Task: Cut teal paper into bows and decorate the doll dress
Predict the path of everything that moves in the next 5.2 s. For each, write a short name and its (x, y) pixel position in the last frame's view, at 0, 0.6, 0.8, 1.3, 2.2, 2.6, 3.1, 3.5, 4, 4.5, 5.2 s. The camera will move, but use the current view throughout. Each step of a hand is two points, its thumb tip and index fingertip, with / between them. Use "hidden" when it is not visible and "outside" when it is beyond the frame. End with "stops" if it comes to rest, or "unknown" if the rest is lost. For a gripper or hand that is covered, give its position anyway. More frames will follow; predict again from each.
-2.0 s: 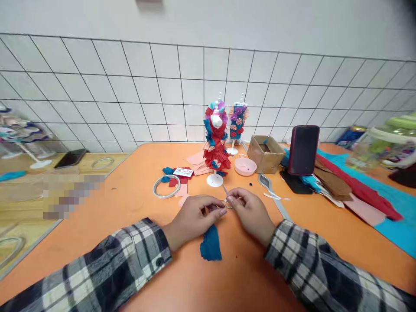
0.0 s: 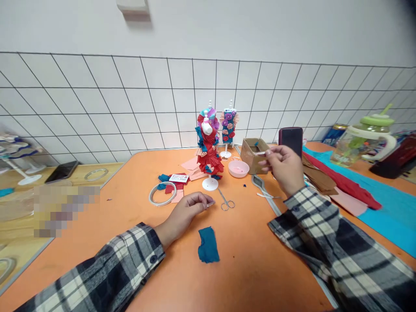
left hand: (209, 206)/(205, 207) (210, 208)/(206, 211) (207, 209)/(204, 210) (209, 210)/(206, 212) (209, 203)/(207, 208) (215, 207)/(214, 213) (210, 199)/(207, 212) (209, 197)/(205, 207) (211, 199)/(207, 212) (224, 258)/(223, 243) (222, 249)/(222, 237)
right hand: (265, 151)/(268, 153) (263, 147)/(261, 140) (240, 170)/(233, 165) (219, 205)/(213, 207) (222, 204)/(218, 205) (218, 209)/(214, 209) (217, 209)/(214, 196) (221, 203)/(216, 190) (217, 207)/(210, 202) (251, 192)/(244, 188) (275, 200)/(271, 204)

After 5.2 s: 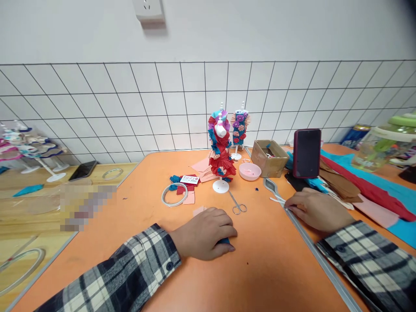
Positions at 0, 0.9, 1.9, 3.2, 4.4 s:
teal paper piece: (224, 242) (225, 241) (229, 236) stops
left hand: (235, 253)/(235, 241) (236, 251)/(234, 242) (238, 248)/(238, 230) stops
right hand: (290, 204)/(286, 208) (286, 204)/(283, 204) (246, 206)/(248, 207) (251, 211)/(250, 212) (252, 213)/(253, 213)

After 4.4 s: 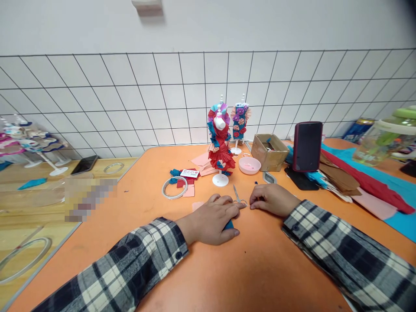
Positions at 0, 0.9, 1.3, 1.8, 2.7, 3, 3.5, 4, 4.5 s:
teal paper piece: (229, 225) (230, 225) (229, 225) (227, 224) (226, 222) (225, 222) (225, 217) stops
left hand: (237, 236)/(238, 223) (237, 236)/(237, 224) (237, 236)/(238, 224) (236, 236)/(238, 221) (235, 236)/(237, 216) (234, 236)/(234, 219) (235, 227)/(231, 215) (235, 228)/(233, 215) (233, 226)/(235, 213)
right hand: (251, 206)/(251, 205) (248, 206)/(249, 205) (247, 202)/(243, 202) (247, 204)/(246, 205) (257, 202)/(249, 206) (252, 201)/(239, 204) (250, 199)/(240, 200) (249, 200)/(239, 204) (248, 202)/(237, 204)

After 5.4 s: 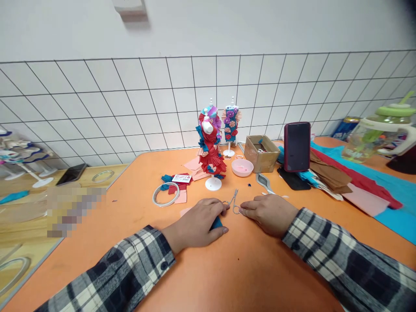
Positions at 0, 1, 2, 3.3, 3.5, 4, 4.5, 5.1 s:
teal paper piece: (216, 224) (217, 224) (215, 226) (221, 219) (220, 217) (222, 213) (220, 216) (217, 210)
left hand: (225, 232)/(227, 217) (227, 231)/(224, 225) (222, 210)/(224, 204) (201, 216)/(204, 209) (216, 241)/(222, 234) (216, 239)/(221, 222) (211, 244)/(221, 227) (219, 226)/(227, 228)
right hand: (250, 215)/(239, 213) (254, 185)/(258, 191) (232, 216)/(223, 202) (227, 230)/(210, 203) (226, 230)/(211, 202) (233, 224)/(213, 205) (234, 229)/(214, 204) (230, 217)/(221, 186)

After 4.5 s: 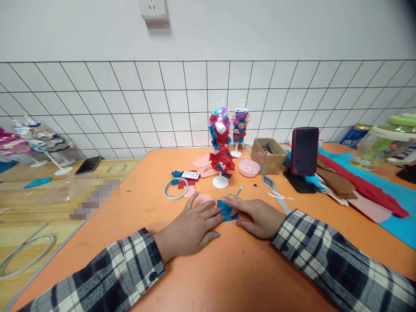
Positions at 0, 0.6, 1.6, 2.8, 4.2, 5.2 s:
left hand: (218, 235)/(227, 221) (225, 219)/(233, 222) (224, 218)/(224, 221) (224, 214)/(223, 219) stops
right hand: (239, 224)/(222, 199) (235, 213)/(229, 183) (229, 215)/(222, 190) (229, 214)/(219, 196) (231, 215)/(223, 200) (230, 215)/(223, 202)

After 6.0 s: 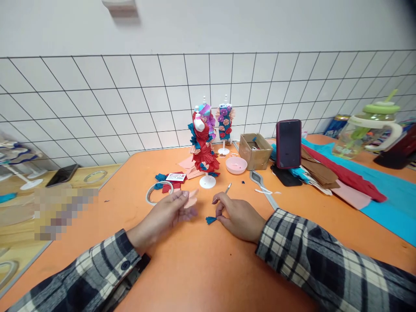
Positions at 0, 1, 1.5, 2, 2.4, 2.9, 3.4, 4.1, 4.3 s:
small pink paper piece: (190, 199) (196, 200) (209, 209) (209, 207) (208, 207) (207, 207) (211, 209) stops
left hand: (191, 193)/(191, 205) (196, 206)/(200, 203) (206, 219)/(212, 203) (213, 225)/(214, 224) (211, 221)/(213, 225) (210, 221)/(214, 223) (209, 218)/(211, 222) (213, 219)/(214, 223) (213, 218)/(214, 221)
right hand: (222, 217)/(213, 205) (222, 218)/(214, 210) stops

